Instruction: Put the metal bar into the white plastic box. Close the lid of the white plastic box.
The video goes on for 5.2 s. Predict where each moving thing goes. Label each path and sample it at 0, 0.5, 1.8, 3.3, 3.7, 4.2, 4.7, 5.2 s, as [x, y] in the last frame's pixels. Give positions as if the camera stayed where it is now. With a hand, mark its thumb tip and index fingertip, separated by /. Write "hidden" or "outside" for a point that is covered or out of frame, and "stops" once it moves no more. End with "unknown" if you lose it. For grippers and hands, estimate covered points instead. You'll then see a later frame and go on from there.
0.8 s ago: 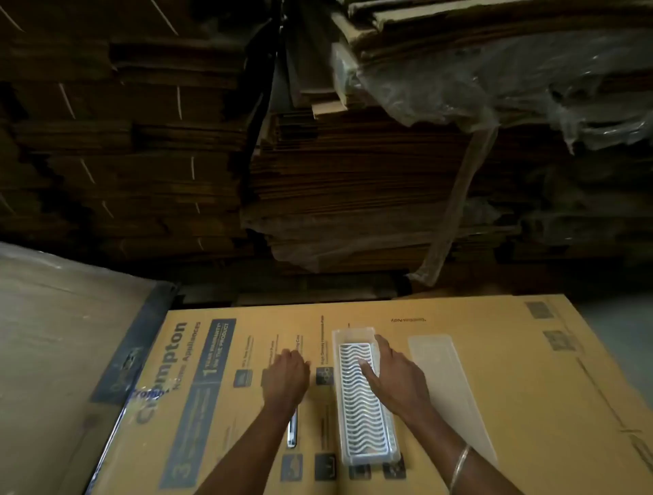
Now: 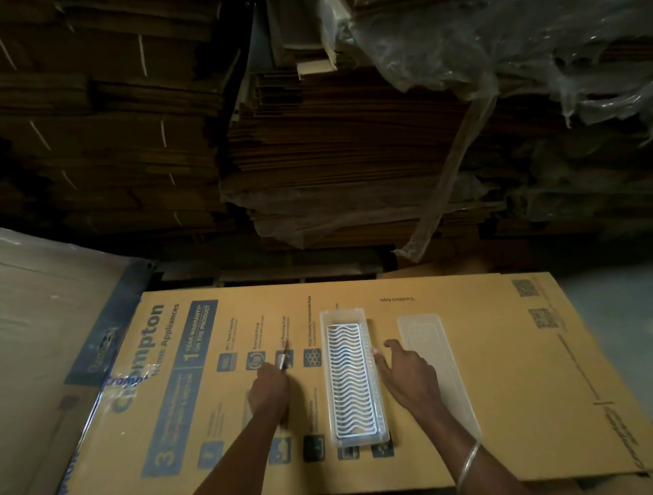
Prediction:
slim metal bar: [281, 380] [281, 359] [354, 368] [349, 380] stops
translucent white plastic lid: [440, 375] [440, 375] [436, 374] [397, 367] [352, 373] stops
left hand: [278, 373]/[275, 377] [282, 356]/[285, 359] [351, 365]/[350, 360] [317, 378]/[315, 380] [337, 437]/[330, 424] [337, 453]/[328, 424] [339, 430]/[326, 366] [334, 431]/[326, 368]
right hand: [375, 348]/[385, 339] [380, 341]/[386, 335] [419, 349]/[419, 353] [371, 384]/[404, 340] [325, 391]/[356, 345] [322, 392]/[353, 346] [361, 335]/[356, 304] [369, 328]/[360, 302]

